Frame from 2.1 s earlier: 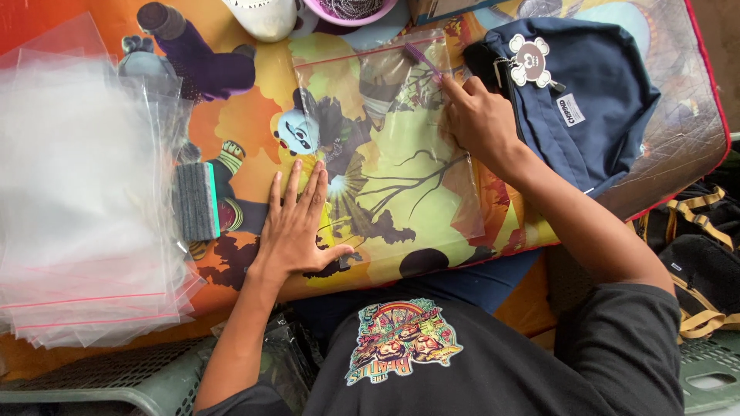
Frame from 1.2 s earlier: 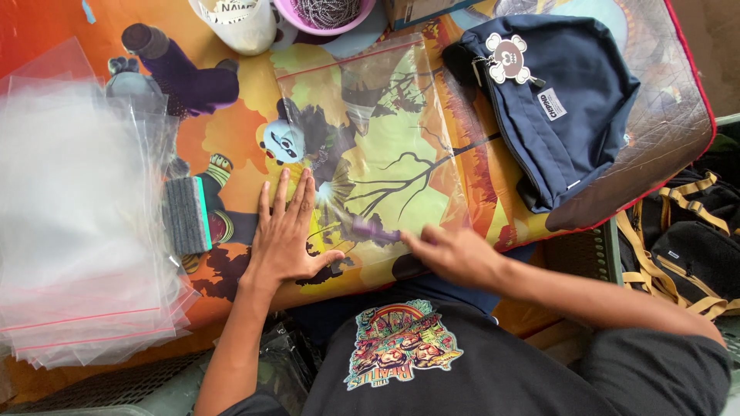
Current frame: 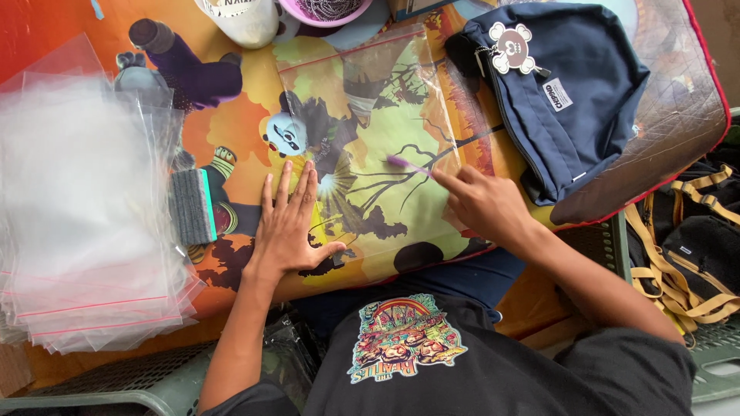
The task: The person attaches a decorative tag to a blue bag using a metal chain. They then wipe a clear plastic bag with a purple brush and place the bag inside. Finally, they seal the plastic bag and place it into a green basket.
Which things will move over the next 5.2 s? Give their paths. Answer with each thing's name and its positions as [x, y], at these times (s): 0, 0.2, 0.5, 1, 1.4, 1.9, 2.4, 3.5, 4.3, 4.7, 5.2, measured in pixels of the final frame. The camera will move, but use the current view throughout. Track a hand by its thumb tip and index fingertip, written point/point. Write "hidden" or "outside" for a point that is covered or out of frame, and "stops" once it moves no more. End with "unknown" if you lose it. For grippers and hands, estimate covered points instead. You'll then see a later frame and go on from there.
purple brush: [419, 169] [392, 171] [433, 64] outside stops
clear plastic zip bag: [372, 141] [372, 141] [372, 141] [377, 146] [367, 203] [378, 181] [374, 151] [376, 141] [374, 132] stops
navy blue bag with tag: [558, 92] [558, 92] [558, 92] [558, 92] [558, 92] [558, 92] [558, 92] [558, 92] [553, 105] [556, 152] [500, 189]
left hand: [349, 249]/[318, 171] [349, 250]/[319, 171] [349, 249]/[322, 173] [335, 219]/[334, 191] [294, 193]/[302, 210] [264, 140]/[266, 142] [375, 246]/[363, 234] [348, 230]/[346, 226] [517, 149]/[488, 117] [541, 102]/[518, 111] [497, 121]/[485, 110]
right hand: [454, 196]/[431, 178] [428, 185]/[403, 168] [472, 77]/[456, 54] [528, 2]/outside [457, 181]/[425, 135] [456, 158]/[451, 167] [436, 141]/[446, 124] [453, 198]/[442, 187] [604, 160]/[647, 120] [622, 182]/[645, 176] [581, 206]/[568, 191]

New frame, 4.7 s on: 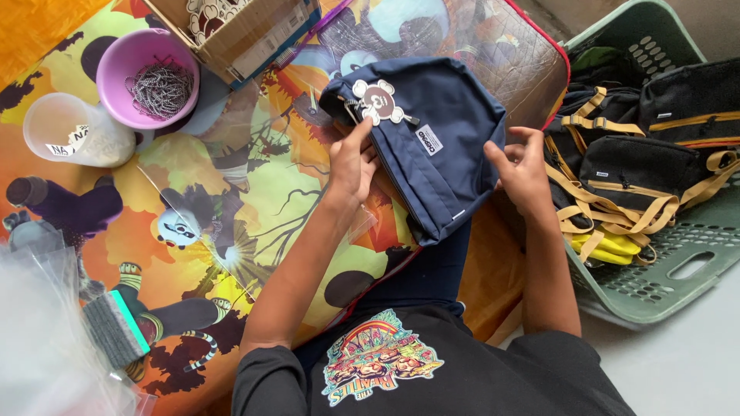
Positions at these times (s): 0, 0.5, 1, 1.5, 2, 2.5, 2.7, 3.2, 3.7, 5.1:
clear plastic zip bag: [257, 202] [257, 202] [257, 202] [257, 202] [260, 204] [245, 205] [233, 211] [211, 205] [211, 207] [223, 199]
navy blue bag with tag: [428, 141] [389, 195] [302, 232] [283, 234] [358, 246] [354, 247] [341, 244] [277, 232] [273, 236] [260, 226]
left hand: [372, 113]/[370, 123] [335, 147]/[330, 139] [273, 225]/[263, 212] [267, 244]/[277, 238] [293, 281]/[288, 281] [260, 272]/[262, 275] [241, 271]/[247, 273] [264, 264]/[264, 266] [258, 279]/[257, 280] [288, 327]/[250, 284]
right hand: [486, 147]/[508, 132] [454, 185]/[441, 175] [313, 264]/[308, 207] [311, 271]/[296, 229] [377, 267]/[370, 249] [371, 272]/[356, 234] [359, 269]/[350, 223] [310, 257]/[310, 217] [282, 251]/[292, 219] [340, 250]/[306, 206]

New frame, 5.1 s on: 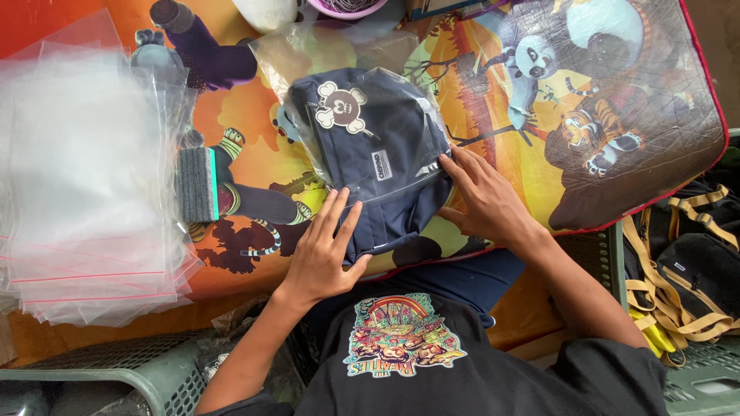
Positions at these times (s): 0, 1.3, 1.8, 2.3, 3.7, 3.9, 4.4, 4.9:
clear plastic zip bag: [353, 113] [367, 127] [369, 128] [371, 124] [383, 123] stops
navy blue bag with tag: [376, 156] [385, 156] [383, 145] [383, 140] [387, 128] stops
left hand: [367, 259]/[362, 202] [366, 244]/[352, 215] [357, 220]/[349, 213] [383, 243]/[364, 207] [347, 222]/[347, 213] [344, 230]/[343, 218] [369, 220]/[341, 222] [368, 219]/[343, 226]
right hand: [438, 214]/[438, 157] [436, 212]/[446, 178] [438, 197]/[447, 183] [444, 185]/[448, 192] [394, 204]/[394, 208] [384, 198]/[386, 204] [451, 180]/[456, 173] [406, 162]/[421, 104]

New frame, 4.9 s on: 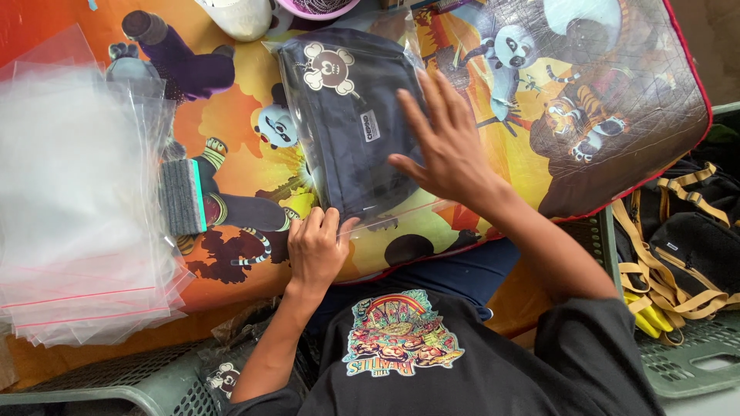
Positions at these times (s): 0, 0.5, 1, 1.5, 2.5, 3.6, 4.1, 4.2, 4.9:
small white NAWRI label: hidden hidden hidden hidden hidden hidden [411, 190] [426, 198] [435, 205]
left hand: [358, 220]/[333, 228] [346, 217]/[331, 230] [343, 221]/[333, 232] [378, 187]/[364, 141] [210, 29]/[209, 1] [218, 81]/[218, 55] [403, 198]/[396, 213] [415, 203]/[405, 219] [415, 217]/[403, 228]
right hand: [390, 159]/[401, 100] [358, 131]/[378, 62] [352, 129]/[366, 62] [365, 176]/[382, 111] outside outside [402, 161]/[408, 173] [417, 163]/[419, 179] [439, 174]/[431, 195]

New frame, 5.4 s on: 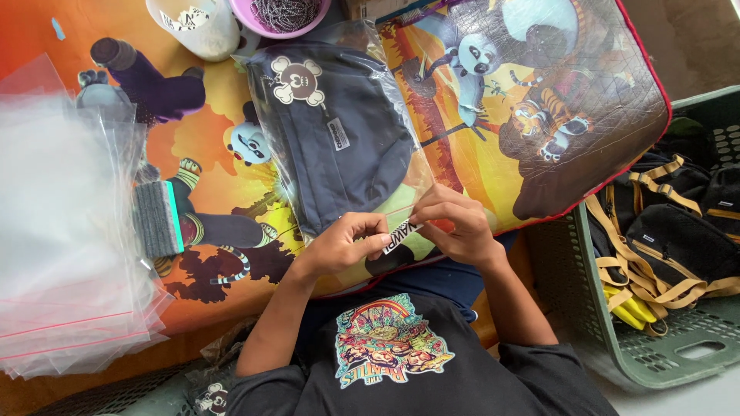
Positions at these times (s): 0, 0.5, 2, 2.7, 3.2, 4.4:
clear plastic zip bag: [338, 133] [340, 129] [333, 128] [327, 127] [323, 131] [317, 134]
navy blue bag with tag: [338, 133] [338, 133] [331, 129] [325, 130] stops
small white NAWRI label: [399, 236] [408, 212] [304, 135] stops
left hand: [388, 237]/[379, 251] [360, 239]/[352, 224] [336, 201]/[289, 164] [353, 231]/[337, 187] [330, 232]/[290, 204] [317, 232]/[291, 236]
right hand: [408, 224]/[410, 223] [436, 224]/[433, 209] [337, 206]/[369, 138] [336, 195]/[354, 132] [345, 222]/[356, 162] [425, 188]/[423, 189]

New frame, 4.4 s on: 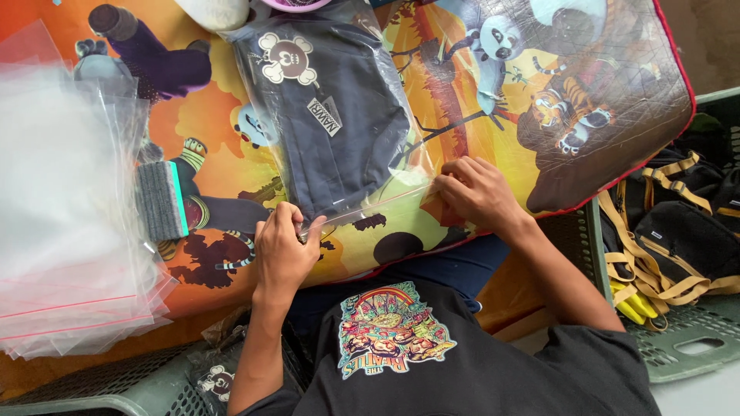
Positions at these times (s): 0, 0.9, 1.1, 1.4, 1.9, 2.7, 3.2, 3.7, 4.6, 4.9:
left hand: [327, 220]/[300, 224] [348, 186]/[341, 181] stops
right hand: [440, 179]/[438, 180] [434, 183]/[436, 187] [429, 183]/[431, 185] [430, 182]/[429, 187] [421, 186]/[424, 186] [411, 188]/[415, 189] [400, 191]/[406, 193] [395, 193]/[401, 195] [388, 197]/[392, 197] [386, 200]/[387, 199]

